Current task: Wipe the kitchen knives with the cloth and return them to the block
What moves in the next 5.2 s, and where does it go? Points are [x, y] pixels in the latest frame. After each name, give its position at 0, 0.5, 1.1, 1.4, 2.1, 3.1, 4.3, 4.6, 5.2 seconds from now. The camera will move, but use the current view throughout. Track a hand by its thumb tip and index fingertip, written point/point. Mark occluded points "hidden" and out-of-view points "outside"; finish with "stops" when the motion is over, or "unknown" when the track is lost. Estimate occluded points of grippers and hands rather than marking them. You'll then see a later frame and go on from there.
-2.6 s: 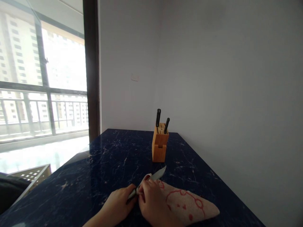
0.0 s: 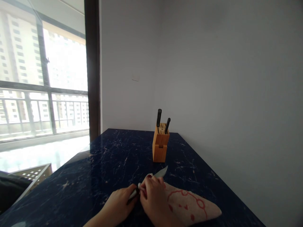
right hand: [144, 190]/[141, 190] [144, 193]/[140, 191] [144, 192]/[140, 191] [148, 184]/[144, 185] [148, 186]/[145, 185] [146, 189]/[142, 187] stops

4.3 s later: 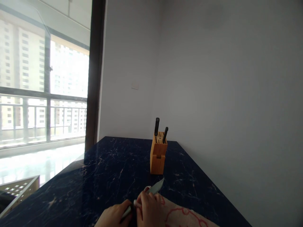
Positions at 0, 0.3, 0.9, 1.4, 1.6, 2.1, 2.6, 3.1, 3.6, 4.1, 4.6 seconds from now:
pink cloth with red cartoon pattern: [181, 217] [182, 217] [184, 222] [182, 221] [183, 221] [183, 220] [182, 218] [184, 219] [185, 222] [196, 223] [187, 219]
right hand: [143, 208]/[138, 204] [143, 206]/[138, 202] [143, 206]/[140, 203] [139, 206]/[136, 206] [141, 205]/[137, 205] [139, 209]/[135, 208] [140, 209]/[136, 206] [142, 205]/[137, 203] [146, 202]/[140, 200] [163, 182]/[161, 183] [145, 201]/[140, 201]

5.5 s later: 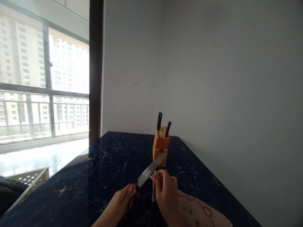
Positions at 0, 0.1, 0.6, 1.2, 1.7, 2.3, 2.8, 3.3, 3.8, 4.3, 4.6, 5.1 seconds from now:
large steel kitchen knife: [145, 175] [146, 178] [144, 185] [144, 185] [144, 188] [144, 188] [144, 189] [144, 188] stops
pink cloth with red cartoon pattern: [192, 208] [193, 209] [188, 207] [188, 207] [187, 207] [184, 206] stops
left hand: [135, 185]/[138, 196] [136, 186]/[138, 200] [139, 201]/[137, 206] [139, 203]/[138, 204] [139, 204]/[138, 206] [139, 204]/[140, 205] [138, 204]/[137, 207] [139, 203]/[139, 206] [138, 203]/[137, 207] [138, 201]/[137, 206] [140, 203]/[141, 204] [139, 202]/[139, 206]
right hand: [157, 178]/[155, 176] [157, 177]/[156, 176] [154, 183]/[150, 183] [153, 183]/[149, 181] [149, 185]/[146, 185] [147, 192]/[143, 190] [150, 186]/[146, 184] [148, 191]/[144, 189] [148, 192]/[144, 190] [146, 197]/[143, 197] [145, 195]/[142, 194] [146, 198]/[142, 193]

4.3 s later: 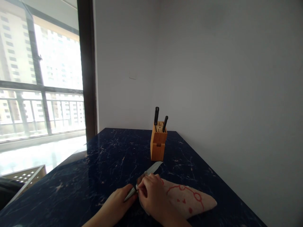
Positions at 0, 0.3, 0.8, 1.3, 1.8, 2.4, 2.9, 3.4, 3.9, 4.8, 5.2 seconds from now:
pink cloth with red cartoon pattern: [180, 197] [180, 197] [180, 196] [182, 198] [191, 200] [197, 202] [197, 202] [183, 196] [179, 195] [178, 194] [190, 196]
right hand: [143, 190]/[140, 190] [143, 188]/[139, 187] [143, 191]/[139, 186] [148, 183]/[143, 182] [157, 172]/[154, 170] [167, 165]/[165, 163] [166, 166]/[164, 165] [150, 181]/[146, 179] [145, 185]/[142, 185] [143, 185]/[140, 184] [163, 167]/[160, 165]

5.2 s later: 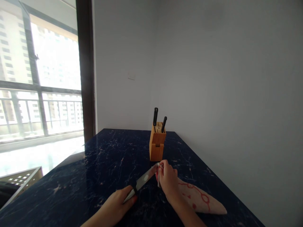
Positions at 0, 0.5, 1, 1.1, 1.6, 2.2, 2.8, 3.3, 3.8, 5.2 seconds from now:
pink cloth with red cartoon pattern: [189, 195] [193, 198] [179, 193] stops
right hand: [162, 167]/[159, 166] [161, 169]/[158, 168] [144, 183]/[140, 183] [145, 183]/[141, 183] [143, 190]/[139, 188] [144, 192]/[141, 190] stops

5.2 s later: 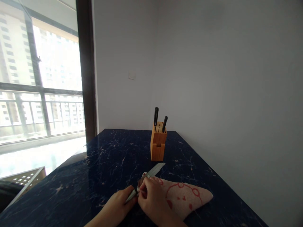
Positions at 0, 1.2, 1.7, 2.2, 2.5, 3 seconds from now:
large steel kitchen knife: [143, 180] [134, 165] [128, 163] [131, 165] [134, 162] [116, 172]
left hand: [138, 196]/[137, 200] [130, 177]/[130, 192] [129, 176]/[131, 182] unknown
right hand: [145, 192]/[141, 190] [145, 185]/[142, 180] [126, 205]/[130, 200] [127, 208]/[129, 186] [137, 194]/[135, 184] [141, 184]/[138, 176]

